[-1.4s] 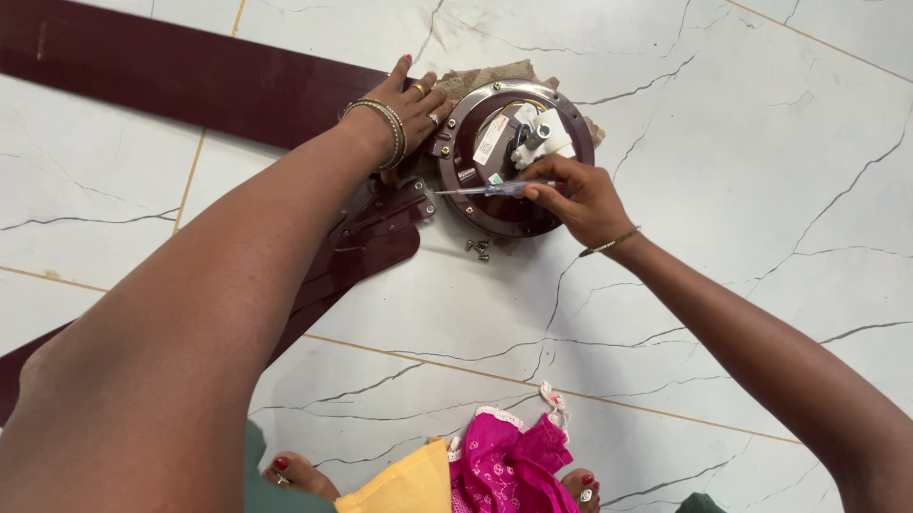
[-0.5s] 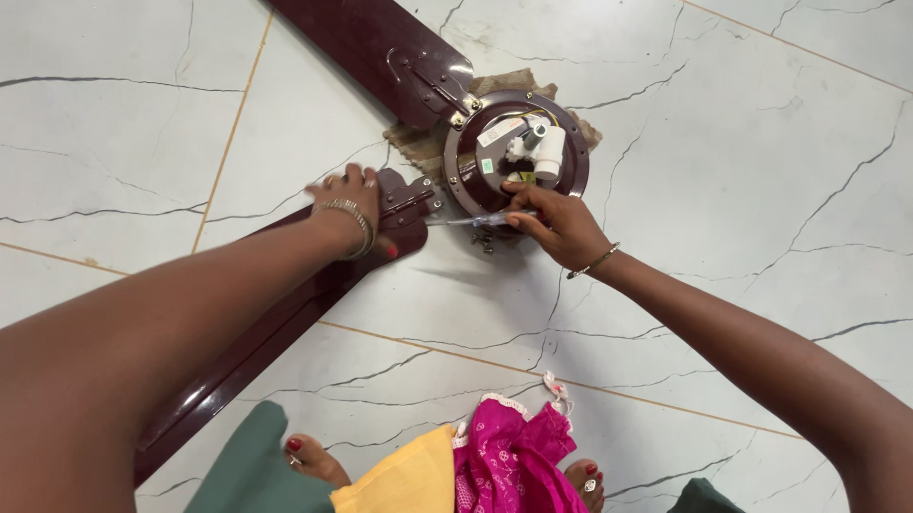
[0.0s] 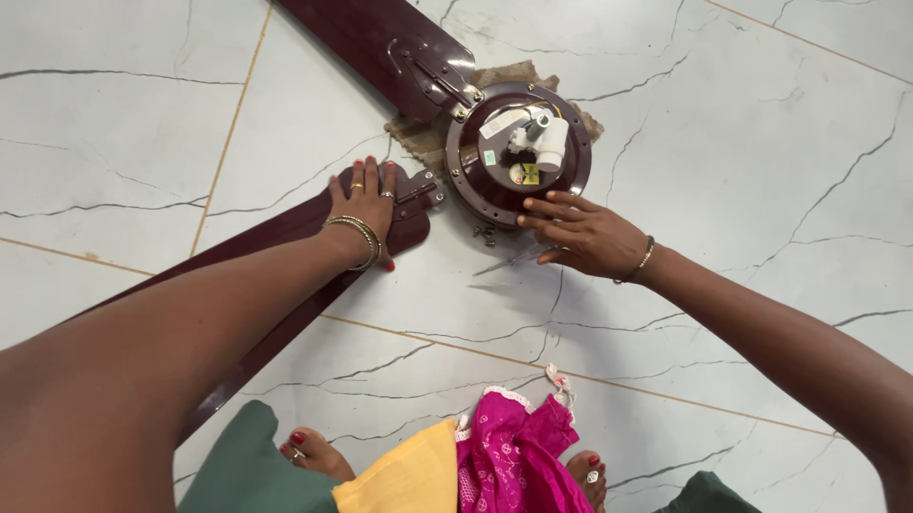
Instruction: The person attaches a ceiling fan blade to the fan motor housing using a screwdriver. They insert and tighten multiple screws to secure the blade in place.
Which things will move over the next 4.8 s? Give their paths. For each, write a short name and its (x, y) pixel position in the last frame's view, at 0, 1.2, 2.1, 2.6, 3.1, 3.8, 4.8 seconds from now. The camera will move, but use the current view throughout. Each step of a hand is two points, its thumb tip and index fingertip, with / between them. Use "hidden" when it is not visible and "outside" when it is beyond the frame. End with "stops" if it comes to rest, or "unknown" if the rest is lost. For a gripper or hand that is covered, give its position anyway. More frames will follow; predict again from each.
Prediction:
clear-handled screwdriver: (522, 258) (477, 193) (485, 199) (473, 170) (471, 150) hidden (485, 276)
maroon fan blade: (271, 328) (293, 313) (311, 275) (311, 278) (312, 275) (312, 271) (308, 268)
maroon fan blade: (257, 237) (283, 236) (293, 234) stops
left hand: (392, 271)/(387, 162) (421, 274)/(434, 168) (432, 276)/(434, 165) (433, 282)/(428, 170) (432, 286)/(425, 175) stops
right hand: (539, 262)/(538, 235) (504, 198)/(514, 191) (510, 205)/(510, 184) (502, 194)/(481, 179) (498, 203)/(478, 164) (493, 182)/(471, 154) (502, 259)/(487, 242)

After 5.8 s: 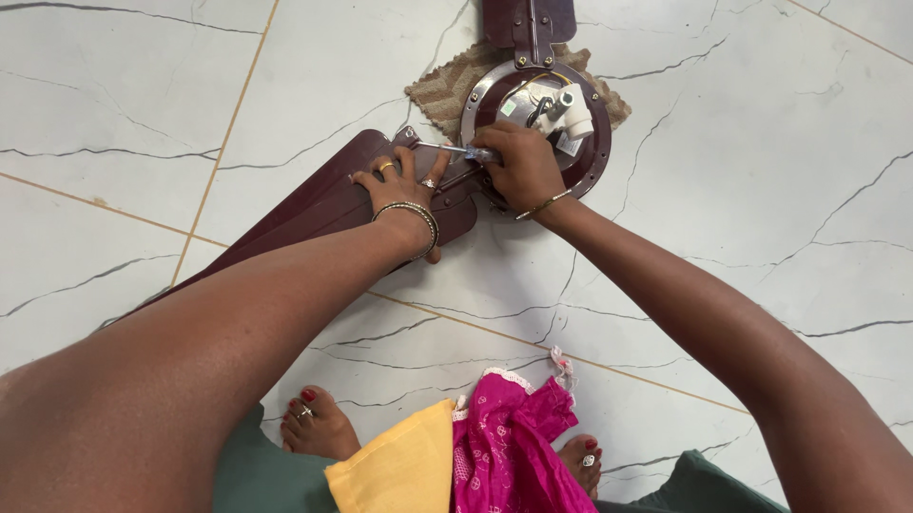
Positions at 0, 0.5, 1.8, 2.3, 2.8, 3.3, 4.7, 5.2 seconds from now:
clear-handled screwdriver: (471, 152) (459, 162) (462, 165) (459, 165) (484, 122) (508, 148) (491, 147) (506, 138)
maroon fan blade: (307, 237) (306, 238) (286, 239) stops
right hand: (480, 155)/(472, 143) (482, 154)/(470, 153) (490, 157)/(468, 156) (489, 157)/(466, 156) (508, 140)/(497, 117) (529, 145)/(522, 137) (504, 141)/(498, 129) (489, 152)/(518, 126)

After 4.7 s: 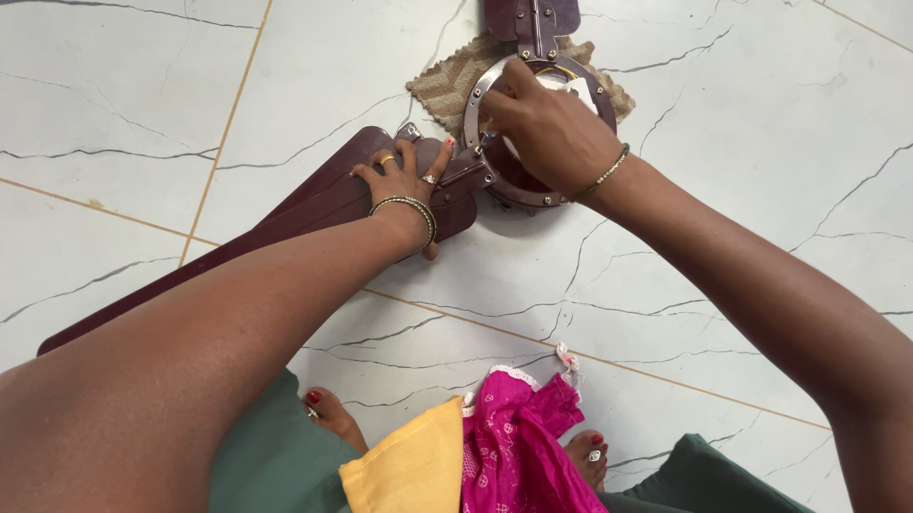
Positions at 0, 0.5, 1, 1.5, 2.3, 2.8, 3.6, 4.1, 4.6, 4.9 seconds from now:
clear-handled screwdriver: (489, 133) (504, 123) (491, 135) (494, 131) (492, 135) (490, 135) hidden hidden (511, 120) (525, 136)
right hand: (502, 127)/(496, 115) (487, 138)/(516, 111) (518, 124)/(492, 122) (480, 150)/(512, 125) (496, 142)/(512, 129) (500, 149)/(501, 131) (470, 130)/(520, 115) (487, 147)/(498, 137) (529, 112)/(524, 95) (528, 76)/(528, 92)

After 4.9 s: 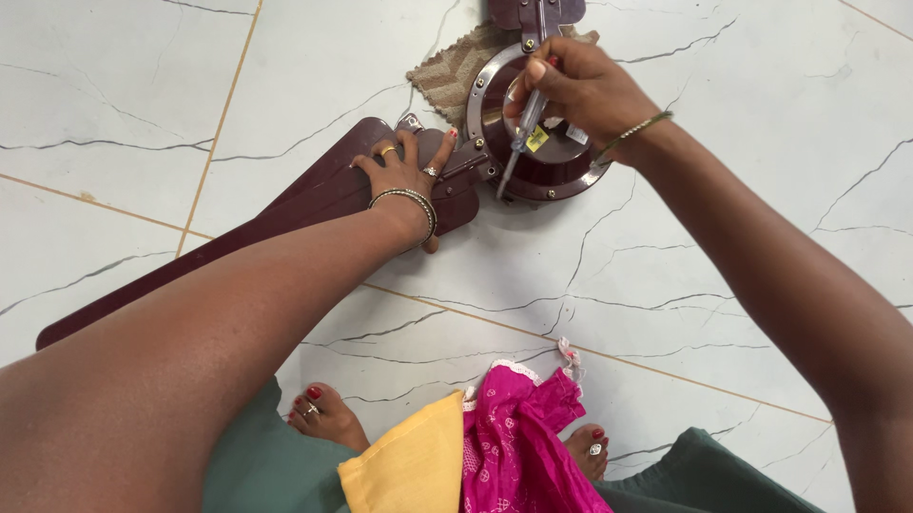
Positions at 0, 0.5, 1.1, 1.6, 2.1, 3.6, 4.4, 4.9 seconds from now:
clear-handled screwdriver: (525, 128) (544, 103) (560, 129) (574, 151) (570, 134) (577, 161) (504, 93) (491, 109)
maroon fan blade: (285, 228) (285, 227) (285, 226) (280, 222) (276, 222) (301, 226) stops
right hand: (528, 67)/(528, 83) (482, 144)/(481, 134) (486, 146)/(483, 138) (484, 146)/(478, 145) (481, 145)/(473, 145) (475, 145)/(473, 139) (512, 45)/(513, 44) (484, 76)/(497, 68)

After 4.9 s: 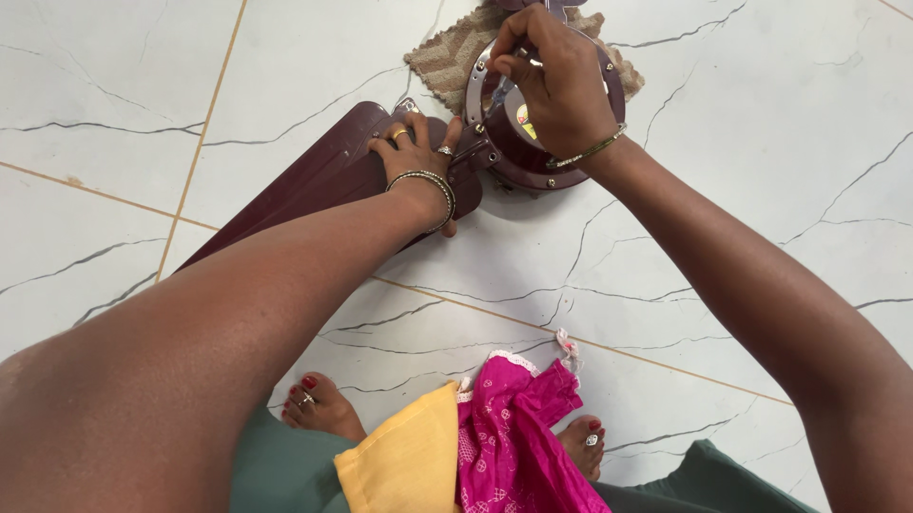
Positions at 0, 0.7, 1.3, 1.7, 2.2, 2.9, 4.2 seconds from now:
clear-handled screwdriver: (501, 94) (487, 113) (487, 115) (474, 108) (484, 104) (496, 98) (487, 80)
right hand: (494, 60)/(507, 51) (478, 109)/(503, 91) (488, 106)/(500, 83) (497, 118)/(481, 105) (493, 107)/(536, 97) (472, 112)/(517, 98) (502, 109)/(471, 53)

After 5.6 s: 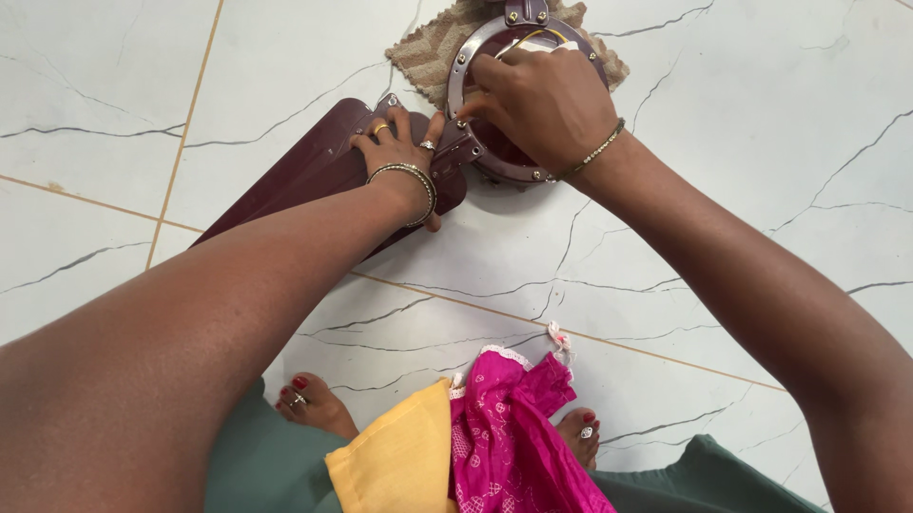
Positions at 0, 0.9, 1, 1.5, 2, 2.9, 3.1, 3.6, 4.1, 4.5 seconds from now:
clear-handled screwdriver: (468, 103) (506, 118) (517, 116) (500, 233) (485, 236) (467, 160) (464, 158) (466, 154) (470, 162) (466, 149)
right hand: (470, 108)/(494, 87) (535, 119)/(538, 121) (558, 130)/(554, 117) (522, 219)/(505, 190) (505, 222)/(498, 207) (485, 161)/(478, 143) (489, 155)/(486, 145) (490, 155)/(478, 145) (486, 159)/(472, 147) (489, 156)/(479, 146)

